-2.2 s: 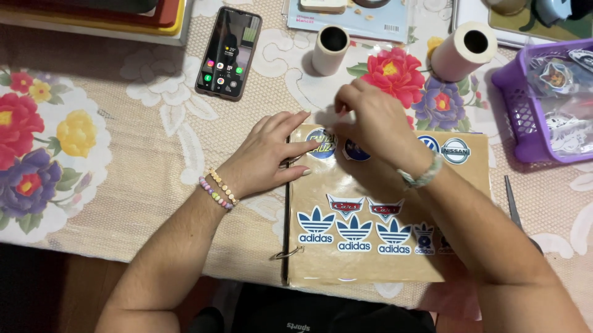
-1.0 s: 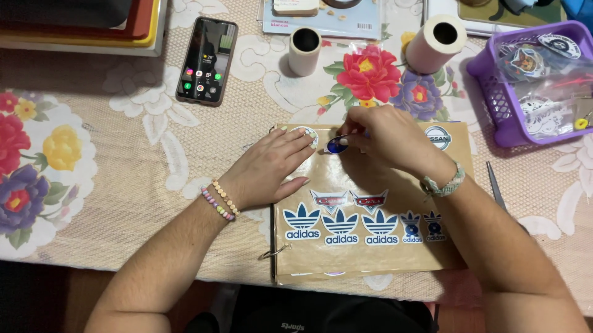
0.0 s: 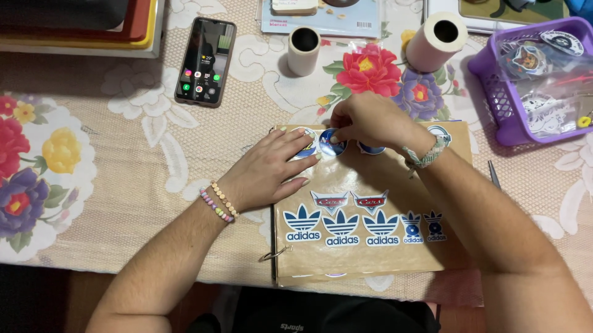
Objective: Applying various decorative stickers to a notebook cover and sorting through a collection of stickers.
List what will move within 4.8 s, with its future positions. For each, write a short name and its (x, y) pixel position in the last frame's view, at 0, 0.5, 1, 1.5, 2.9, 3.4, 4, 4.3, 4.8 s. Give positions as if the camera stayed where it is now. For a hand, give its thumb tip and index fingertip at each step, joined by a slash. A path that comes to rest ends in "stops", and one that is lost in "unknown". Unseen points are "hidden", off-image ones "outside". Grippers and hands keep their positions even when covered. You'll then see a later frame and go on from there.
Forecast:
round blue NASA sticker: (372, 146) (372, 146) (372, 146) (372, 141) (360, 140) stops
left hand: (307, 181)/(318, 160) (307, 182)/(318, 160) (334, 186)/(335, 148) (348, 194)/(349, 149) (347, 191)/(357, 159) (346, 192)/(360, 158) (378, 203)/(381, 150) (378, 201)/(387, 155) (379, 201)/(389, 159)
right hand: (335, 137)/(337, 131) (339, 141)/(342, 120) (386, 145)/(385, 130) (372, 144)/(370, 126) (363, 132)/(367, 128) (391, 127)/(406, 113) (407, 152)/(405, 126) (408, 140)/(412, 133) (408, 131)/(412, 125)

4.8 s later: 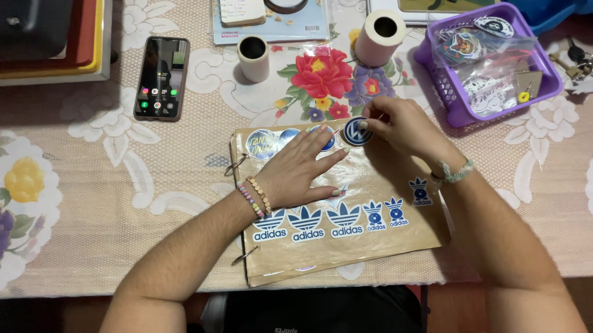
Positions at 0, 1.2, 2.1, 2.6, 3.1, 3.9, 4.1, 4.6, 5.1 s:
silver Nissan logo sticker: hidden hidden (390, 130) (385, 133) (380, 136) (380, 135) (379, 136) (381, 135) (384, 136)
left hand: (341, 193)/(346, 152) (341, 193)/(349, 148) (361, 194)/(371, 150) (363, 196)/(369, 152) (363, 197)/(362, 150) (363, 198)/(363, 151) (363, 198)/(362, 151) (366, 197)/(366, 146) (276, 185)/(284, 143)
right hand: (362, 123)/(365, 117) (364, 143)/(355, 139) (383, 145)/(386, 119) (406, 121)/(410, 116) (381, 152)/(376, 143) (378, 151)/(372, 137) (377, 152)/(371, 139) (378, 154)/(370, 141) (438, 147)/(431, 129)

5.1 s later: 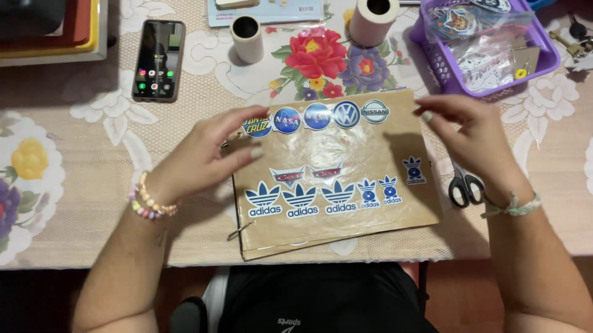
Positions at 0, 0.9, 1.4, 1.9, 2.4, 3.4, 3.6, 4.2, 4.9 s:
large blue Adidas sticker: (264, 200) (264, 200) (264, 200) (264, 200) (262, 200) (354, 72) (407, 106) (367, 112) (262, 173)
left hand: (263, 151)/(271, 112) (276, 182)/(285, 152) (289, 170)/(296, 148) (258, 235)/(249, 151) (262, 232)/(243, 150) (253, 199)/(253, 170) (270, 192)/(273, 166) (260, 179)/(255, 146) (265, 177)/(262, 172)
right hand: (425, 117)/(418, 99) (428, 163)/(432, 154) (379, 199)/(375, 186) (265, 202)/(259, 178) (266, 200)/(267, 186) (363, 77)/(356, 74) (417, 100)/(412, 93) (375, 108)/(375, 100) (269, 172)/(264, 153)

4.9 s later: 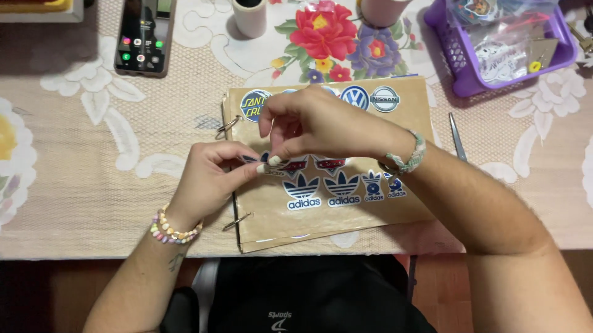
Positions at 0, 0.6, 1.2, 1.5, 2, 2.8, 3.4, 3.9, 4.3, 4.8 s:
large blue Adidas sticker: (266, 164) (254, 150) (256, 142) stops
left hand: (267, 167)/(264, 162) (253, 156)/(226, 131) (254, 172)/(229, 133) (255, 174)/(228, 139) (255, 171)/(232, 138) (255, 169)/(251, 147) (255, 172)/(260, 153) (413, 203)/(435, 142) (419, 152)/(433, 108) (328, 199)/(357, 135)
right hand: (274, 163)/(269, 142) (270, 151)/(267, 133) (275, 140)/(275, 118) (273, 139)/(275, 118) (271, 138)/(273, 118) (271, 136)/(272, 119) (381, 111)/(392, 90) (423, 177)/(434, 159) (420, 163)/(423, 143) (363, 201)/(363, 172)

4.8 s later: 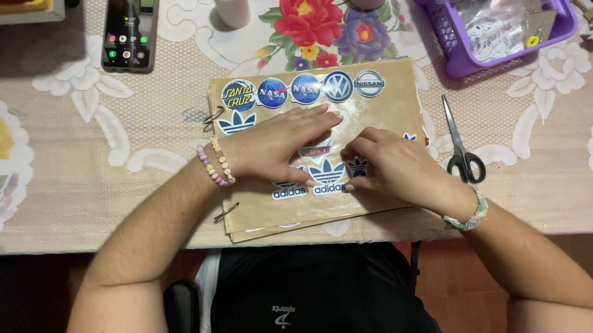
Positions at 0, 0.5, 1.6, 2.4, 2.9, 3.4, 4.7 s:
red Cars logo sticker: (314, 151) hidden (315, 153) (352, 123) (398, 85) stops
left hand: (313, 185)/(340, 120) (300, 204)/(339, 134) (300, 194)/(318, 113) (300, 195)/(316, 106) (294, 194)/(314, 114) stops
right hand: (350, 187)/(350, 158) (335, 184)/(341, 152) (324, 155)/(323, 139) (363, 123)/(357, 116) (404, 82)/(398, 72) (405, 83)/(398, 80) (398, 99)/(397, 91)

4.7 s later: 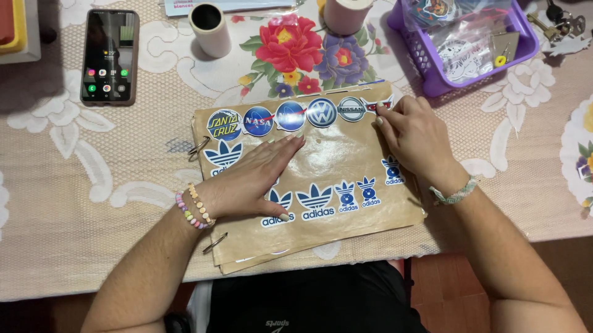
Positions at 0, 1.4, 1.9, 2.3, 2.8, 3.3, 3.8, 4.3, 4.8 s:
large blue Adidas sticker: (276, 208) (276, 208) (274, 212) (274, 212) (261, 150) stops
left hand: (288, 221)/(300, 138) (266, 223)/(228, 161) (240, 207)/(234, 154) (243, 206)/(236, 156) (245, 206)/(250, 183) (246, 206)/(252, 184) (246, 206)/(252, 185) (253, 203)/(254, 172) (297, 229)/(284, 150)
right hand: (381, 120)/(379, 112) (266, 180)/(274, 172) (289, 208)/(278, 190) (287, 211)/(284, 200) (276, 148)/(277, 141) (270, 153)/(270, 140) (271, 149)/(268, 137) (275, 152)/(271, 118) (319, 216)/(310, 181)

